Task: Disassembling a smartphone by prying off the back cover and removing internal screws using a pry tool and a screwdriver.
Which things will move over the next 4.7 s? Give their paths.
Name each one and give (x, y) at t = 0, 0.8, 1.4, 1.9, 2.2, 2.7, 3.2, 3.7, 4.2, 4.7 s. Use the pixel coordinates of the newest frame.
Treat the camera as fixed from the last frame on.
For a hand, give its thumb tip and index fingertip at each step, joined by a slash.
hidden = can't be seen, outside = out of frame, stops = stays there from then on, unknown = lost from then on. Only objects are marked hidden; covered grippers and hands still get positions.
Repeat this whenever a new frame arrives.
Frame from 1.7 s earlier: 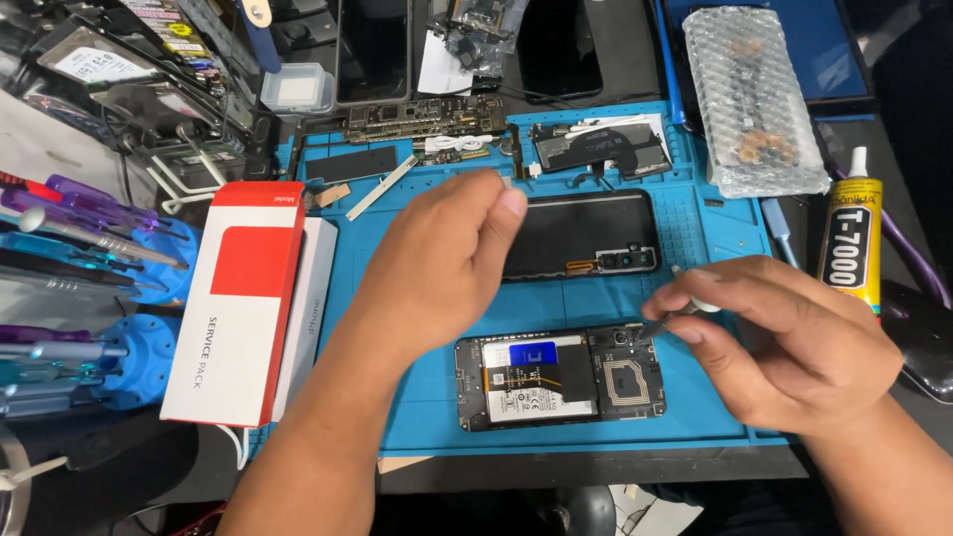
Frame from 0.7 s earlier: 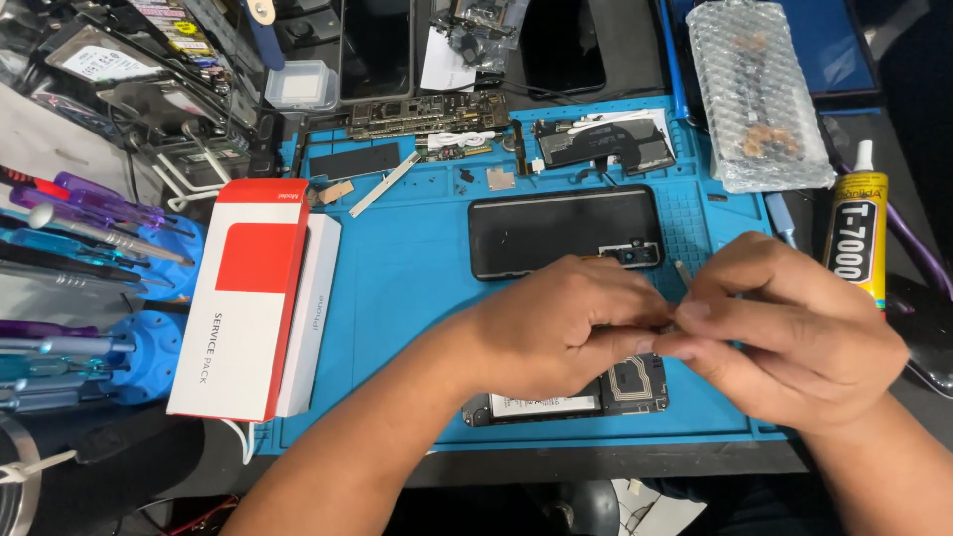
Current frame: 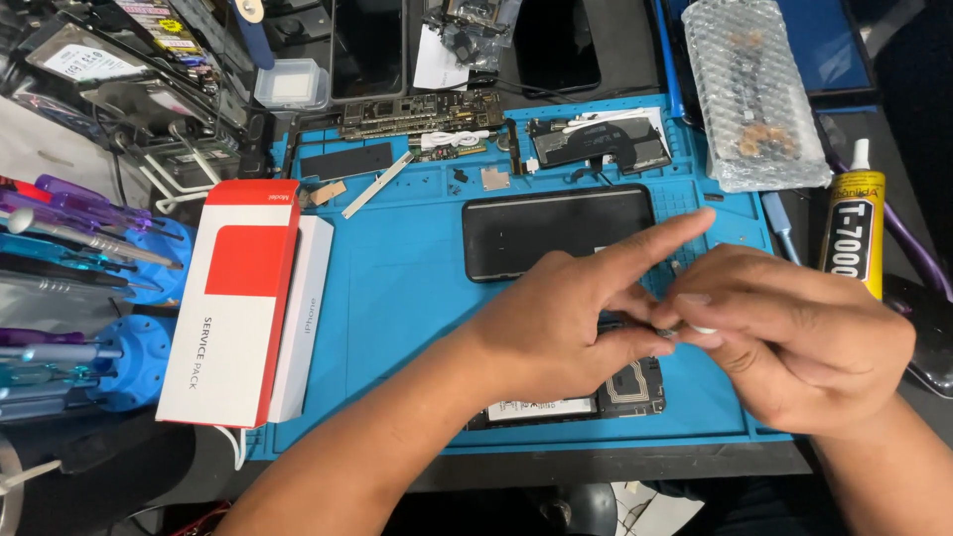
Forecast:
silver precision screwdriver: (679, 331) (660, 318) (666, 313) (784, 289) (835, 301) (768, 324) (721, 351) (715, 344) (715, 341) (702, 357)
left hand: (660, 348)/(701, 217) (617, 344)/(631, 313) (614, 348)/(615, 335) (603, 339)/(606, 357) (620, 324)/(615, 331) (485, 240)/(481, 247) (607, 300)/(613, 292) (617, 312)/(617, 305) (633, 325)/(635, 316) (705, 369)/(675, 381)
right hand: (692, 332)/(684, 303) (670, 337)/(675, 299) (686, 321)/(686, 270) (785, 308)/(847, 243) (825, 324)/(899, 241) (744, 352)/(798, 294) (711, 376)/(764, 337) (706, 366)/(752, 324) (698, 366)/(748, 325) (684, 383)/(724, 341)

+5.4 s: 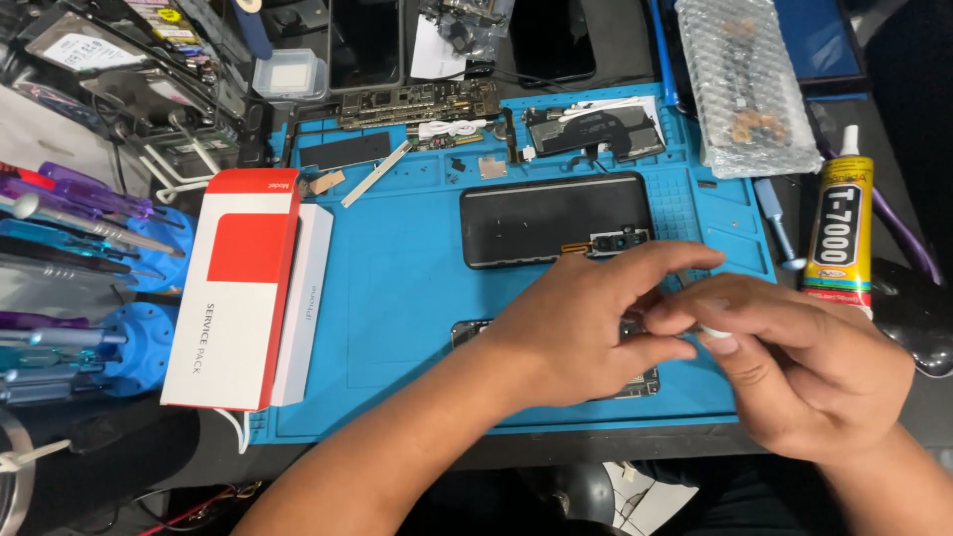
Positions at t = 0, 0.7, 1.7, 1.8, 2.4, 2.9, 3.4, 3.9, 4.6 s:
silver precision screwdriver: (697, 332) (695, 333) (689, 315) (668, 324) (625, 345) (611, 372) (610, 362) (619, 343) (711, 346)
left hand: (684, 347)/(717, 261) (646, 343)/(630, 353) (502, 231)/(505, 240) (535, 258)/(544, 261) (570, 310)/(576, 308) (619, 383)/(626, 385) (627, 391)/(653, 304) (625, 381)/(628, 323) (577, 341)/(573, 352)
right hand: (700, 349)/(704, 315) (688, 358)/(737, 315) (680, 336)/(734, 283) (655, 353)/(702, 299) (623, 367)/(642, 325) (601, 407)/(619, 367) (631, 397)/(627, 361) (630, 374)/(639, 341) (766, 344)/(798, 338)

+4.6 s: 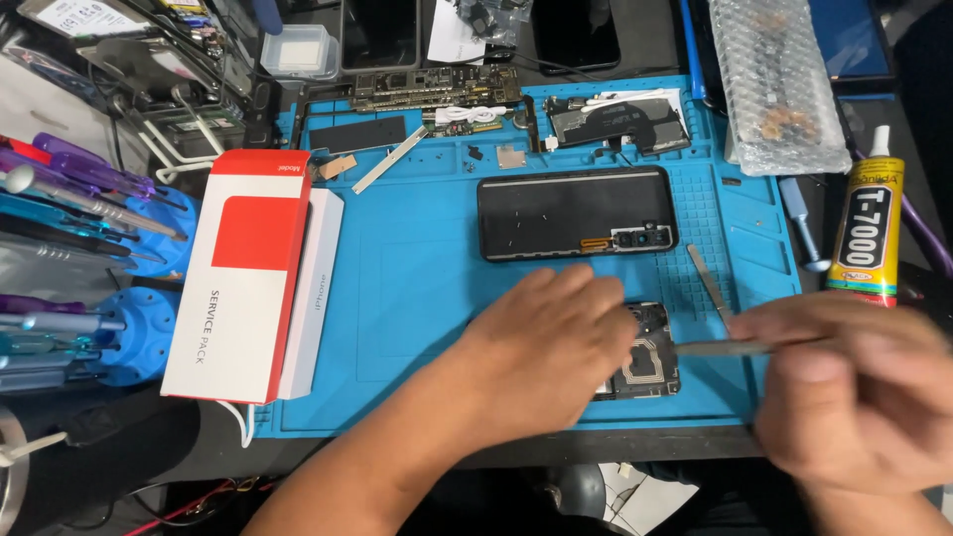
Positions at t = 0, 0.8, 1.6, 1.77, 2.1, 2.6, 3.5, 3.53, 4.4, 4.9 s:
silver precision screwdriver: (744, 347) (667, 385) (648, 386) (653, 397) (663, 391) (667, 390) (780, 374) (775, 375) (742, 394) (722, 403)
left hand: (597, 338)/(592, 349) (560, 259)/(561, 259) (653, 422)/(661, 359) (641, 410)/(707, 308) (667, 412)/(693, 336) (622, 395)/(601, 393) (565, 251)/(563, 262) (576, 260)/(575, 269) (680, 381)/(665, 374) (696, 428)/(726, 400)
right hand: (803, 346)/(840, 340) (668, 417)/(700, 358) (675, 413)/(670, 395) (678, 422)/(661, 399) (684, 414)/(674, 384) (687, 408)/(701, 385) (783, 395)/(874, 355) (778, 394)/(857, 360) (750, 405)/(808, 382) (713, 429)/(770, 404)

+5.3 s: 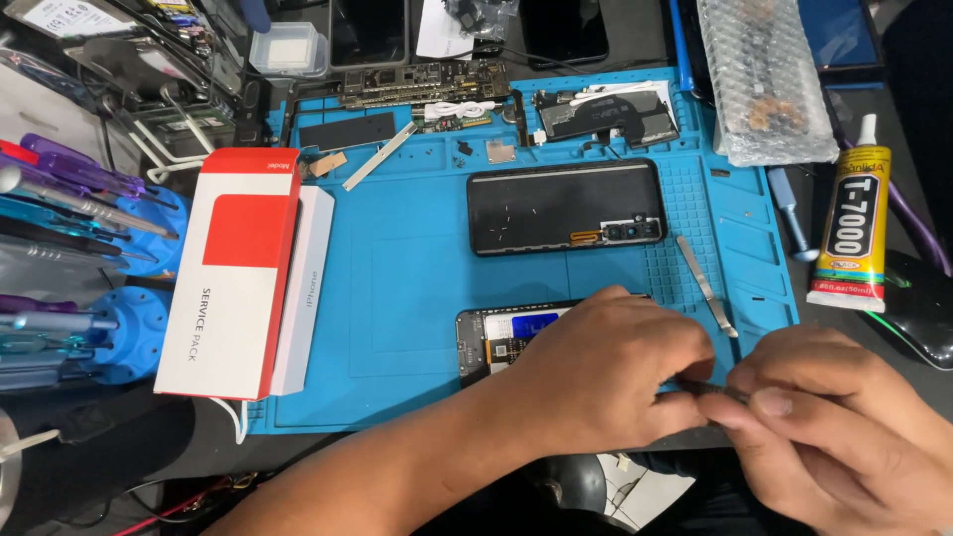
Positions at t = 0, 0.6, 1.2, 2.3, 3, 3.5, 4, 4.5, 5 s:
silver precision screwdriver: (718, 392) (745, 399) (733, 384) (603, 297) (470, 276) (473, 282) (455, 303) (442, 307) (473, 291)
left hand: (726, 415)/(704, 375) (711, 414)/(779, 289) (663, 395)/(648, 383) (507, 219)/(518, 217) (474, 307)/(471, 233) (472, 310)/(474, 238) (475, 307)/(478, 303) (486, 301)/(464, 253) (490, 314)/(484, 287)
right hand: (715, 411)/(757, 389) (756, 437)/(739, 412) (733, 401)/(768, 379) (594, 310)/(619, 258) (470, 303)/(463, 252) (471, 308)/(466, 268) (450, 319)/(433, 268) (463, 319)/(433, 280) (468, 300)/(446, 274)

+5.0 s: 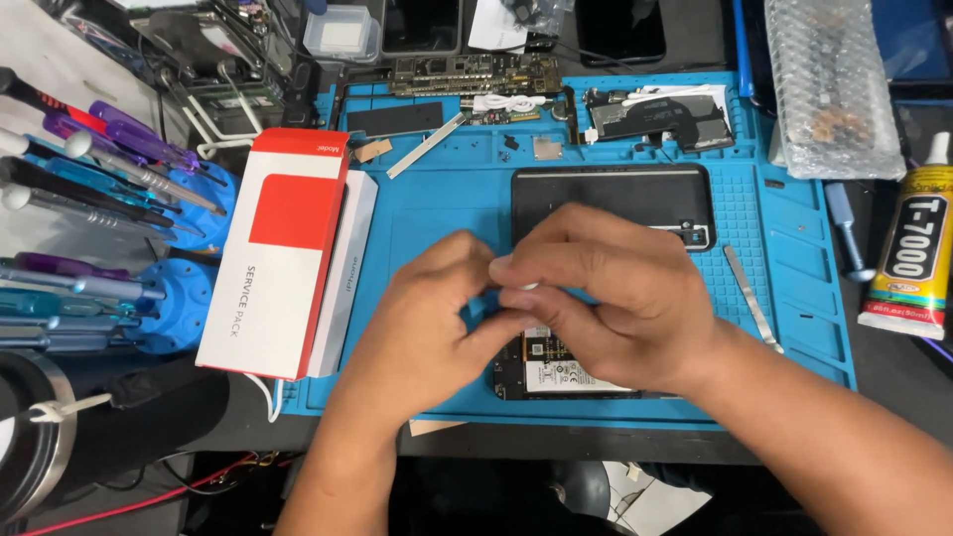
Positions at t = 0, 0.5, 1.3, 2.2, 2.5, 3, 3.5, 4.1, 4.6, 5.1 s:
silver precision screwdriver: (524, 287) (619, 223) (598, 226) (550, 289) (542, 294) (524, 306) (518, 312) (510, 318) (533, 320) (626, 211)
left hand: (529, 312)/(524, 284) (528, 289)/(512, 291) (526, 248)/(518, 252) (537, 332)/(529, 250) (532, 336)/(528, 255) (529, 335)/(533, 263) (535, 346)/(510, 245) (538, 341)/(524, 245) (526, 340)/(514, 338) (536, 290)/(515, 295)
right hand: (518, 296)/(498, 268) (616, 227)/(646, 185) (588, 225)/(591, 184) (551, 309)/(562, 265) (537, 314)/(550, 274) (528, 328)/(540, 293) (501, 369)/(485, 322) (529, 328)/(516, 304) (540, 321)/(524, 293) (644, 194)/(669, 170)

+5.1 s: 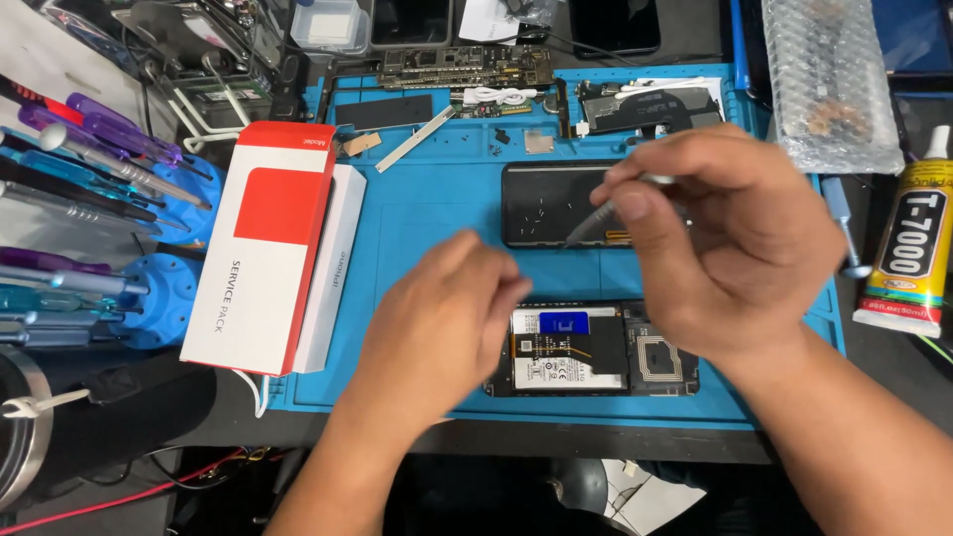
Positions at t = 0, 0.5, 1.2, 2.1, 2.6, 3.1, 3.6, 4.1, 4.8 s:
silver precision screwdriver: (610, 208) (590, 212) (485, 278) (474, 296) (467, 307) (463, 300) (466, 293) (475, 290) (592, 178)
left hand: (524, 288)/(503, 293) (513, 216)/(519, 219) (483, 311)/(480, 247) (469, 312)/(444, 334) (490, 316)/(484, 264) (486, 308)/(461, 259) (493, 318)/(467, 230) (490, 313)/(493, 296) (494, 310)/(478, 310)
right hand: (629, 191)/(654, 166) (578, 216)/(593, 172) (490, 296)/(495, 263) (432, 322)/(430, 281) (460, 309)/(461, 296) (452, 307)/(444, 291) (459, 299)/(455, 280) (477, 296)/(460, 262) (602, 149)/(636, 110)

